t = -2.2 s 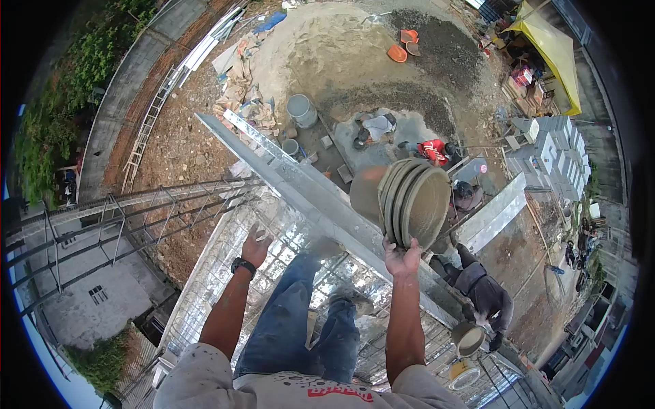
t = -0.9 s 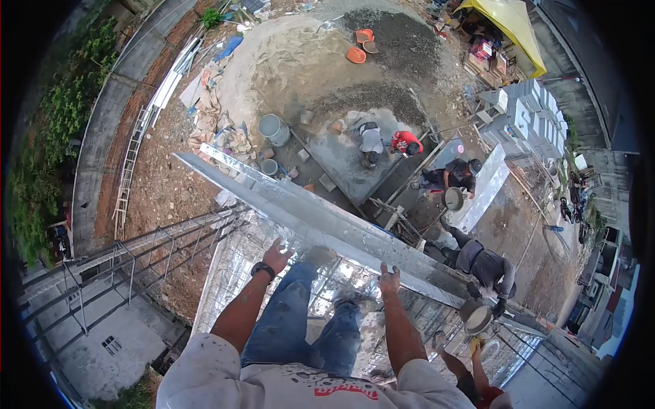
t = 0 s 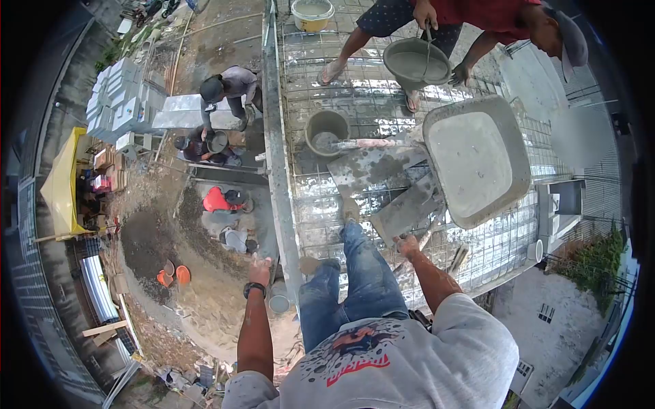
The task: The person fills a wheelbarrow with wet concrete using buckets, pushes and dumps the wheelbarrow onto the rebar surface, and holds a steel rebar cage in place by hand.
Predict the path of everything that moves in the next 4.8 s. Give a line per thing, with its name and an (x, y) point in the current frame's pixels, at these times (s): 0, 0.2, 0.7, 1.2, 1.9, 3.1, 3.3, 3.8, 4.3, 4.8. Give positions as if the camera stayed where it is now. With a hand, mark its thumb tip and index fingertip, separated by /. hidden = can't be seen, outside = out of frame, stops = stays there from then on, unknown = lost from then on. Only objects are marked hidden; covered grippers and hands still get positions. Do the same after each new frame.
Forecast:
concrete-coated wheelbarrow: (473, 164) (478, 154) (488, 146) (488, 145) (495, 151) (537, 132) (543, 125) (552, 111) (563, 101) (567, 88)
left hand: (271, 261)/(260, 255) (292, 221)/(276, 213) (351, 154)/(344, 136) (350, 153)/(343, 140) (351, 154)/(338, 144) (439, 147)/(426, 139) (464, 141)/(450, 133) (493, 113)/(483, 109) (528, 95)/(522, 92) (540, 82)/(534, 78)
right hand: (393, 240)/(397, 240) (405, 253)/(419, 257) (393, 264)/(401, 273) (397, 258)/(406, 271) (394, 263)/(391, 270) (496, 232)/(497, 240) (511, 223)/(507, 228) (530, 187)/(531, 194) (549, 161)/(550, 167) (564, 133)/(564, 142)

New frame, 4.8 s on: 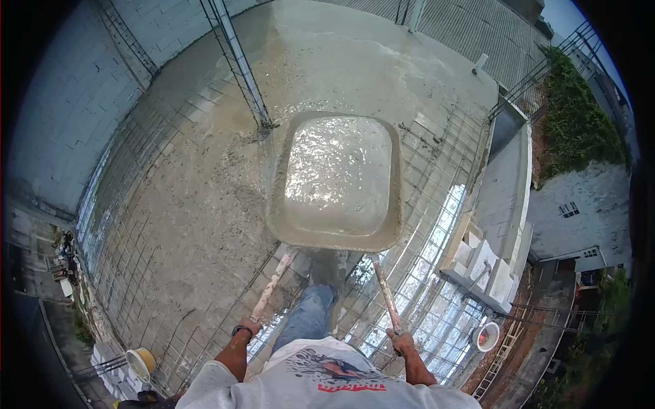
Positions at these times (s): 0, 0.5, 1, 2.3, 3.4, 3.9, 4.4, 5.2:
concrete-coated wheelbarrow: (336, 184) (338, 58) (336, 37) (318, 76) (297, 388) outside outside outside
left hand: (262, 325)/(251, 323) (242, 171)/(230, 180) outside (231, 178)/(236, 189) outside outside outside outside
right hand: (388, 327)/(398, 339) (434, 154)/(437, 168) outside (426, 167)/(427, 170) outside outside outside outside

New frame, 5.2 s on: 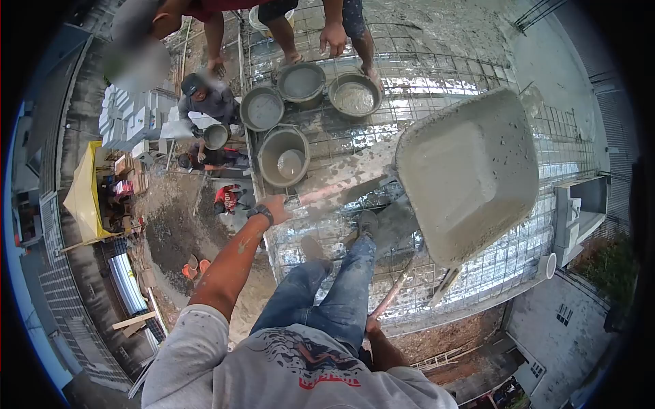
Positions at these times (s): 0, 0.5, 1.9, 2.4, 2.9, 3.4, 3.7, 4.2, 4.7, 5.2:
concrete-coated wheelbarrow: (466, 179) (421, 185) (307, 151) (292, 184) (291, 179) (300, 144) (296, 142) (283, 185) hidden hidden
short stack of gray buckets: (283, 157) (283, 157) (282, 157) (276, 158) (278, 157) (287, 154) (277, 156) (283, 157) (228, 227) (180, 328)
left hand: (292, 215)/(282, 204) (269, 242)/(261, 232) (257, 231)/(259, 224) (246, 248)/(243, 240) (251, 232)/(249, 226) (250, 225)/(254, 224) (249, 225)/(252, 224) (248, 229)/(252, 227) (240, 297)/(248, 297) (277, 332)/(286, 330)
right hand: (359, 318)/(360, 317) (365, 322)/(367, 324) (296, 170)/(304, 174) (291, 177)/(296, 181) (289, 178)/(294, 182) (299, 170)/(299, 177) (297, 159)/(303, 172) (301, 175)/(300, 175) (250, 215)/(249, 216) (185, 312)/(189, 311)

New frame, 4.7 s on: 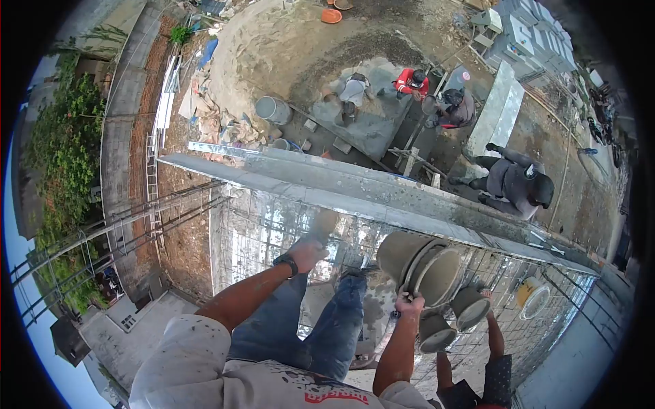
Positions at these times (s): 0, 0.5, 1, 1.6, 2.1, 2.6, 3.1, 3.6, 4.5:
concrete-coated wheelbarrow: hidden hidden hidden hidden (390, 405) outside outside outside outside
short stack of gray buckets: (422, 268) (294, 98) (201, 67) hidden hidden hidden hidden hidden hidden
left hand: (329, 256)/(320, 247) (255, 249)/(253, 251) (267, 246)/(269, 248) (304, 224)/(298, 221) (334, 233)/(334, 227) (415, 317)/(411, 302) (391, 336)/(396, 327) (387, 334)/(394, 324) (389, 329)/(395, 322)
right hand: (416, 290)/(414, 283) (335, 139)/(330, 137) (248, 103)/(260, 110) (397, 245)/(396, 244) (372, 285)/(375, 281) (407, 336)/(406, 330) (394, 350)/(393, 348) (332, 343)/(330, 341) (280, 339)/(268, 348)

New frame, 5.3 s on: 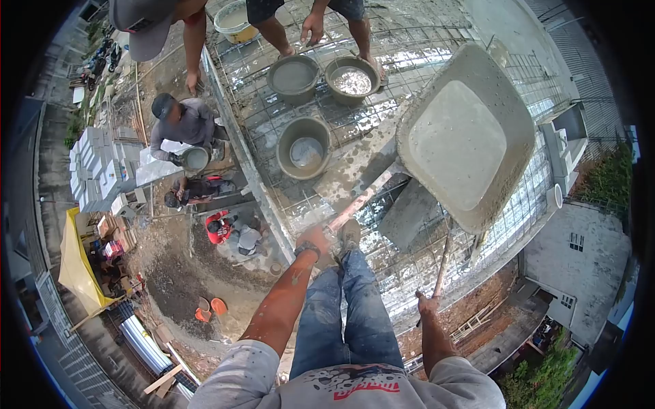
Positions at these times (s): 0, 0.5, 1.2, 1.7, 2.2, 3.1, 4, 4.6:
concrete-coated wheelbarrow: (464, 141) (465, 139) (454, 120) (431, 95) (449, 144) (465, 119) stops
gray bucket with wire handle: (293, 78) (293, 78) (293, 78) (294, 77) (268, 92) (435, 213) (488, 175) (397, 181)
right hand: (416, 294)/(442, 295) (415, 295)/(438, 290) (251, 187)/(253, 180) (299, 61)/(297, 70) (256, 45)/(260, 65) (506, 201)/(496, 184) (518, 169)/(513, 168) (436, 181)/(436, 169)

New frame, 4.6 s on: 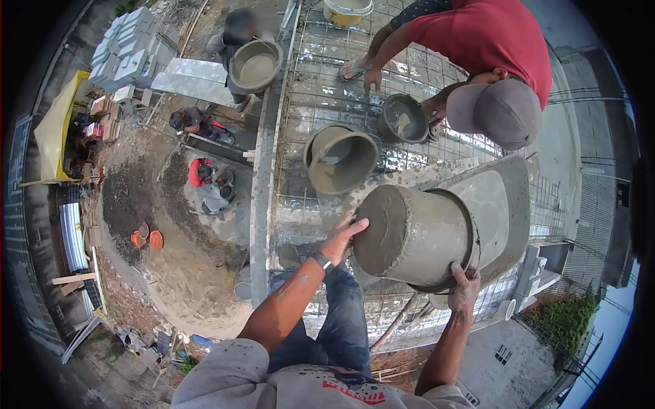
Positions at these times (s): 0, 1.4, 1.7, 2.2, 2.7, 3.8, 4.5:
gray bucket with wire handle: (414, 238) (340, 145) (332, 152) (317, 155) (225, 235) (176, 328) (175, 338)
stack of gray buckets: (340, 161) (340, 161) (333, 157) (318, 158) (227, 237) (176, 328) (175, 338)
left hand: (363, 220)/(361, 210) (314, 159)/(300, 159) (311, 165)/(293, 173) (293, 176)/(293, 183) (217, 274)/(218, 275) (181, 366)/(187, 361) (242, 332)/(251, 331)
right hand: (460, 262)/(461, 252) (353, 145)/(377, 146) (354, 144)/(361, 146) (345, 153)/(341, 157) (231, 225)/(233, 225) (164, 336)/(171, 328) (249, 253)/(254, 247)

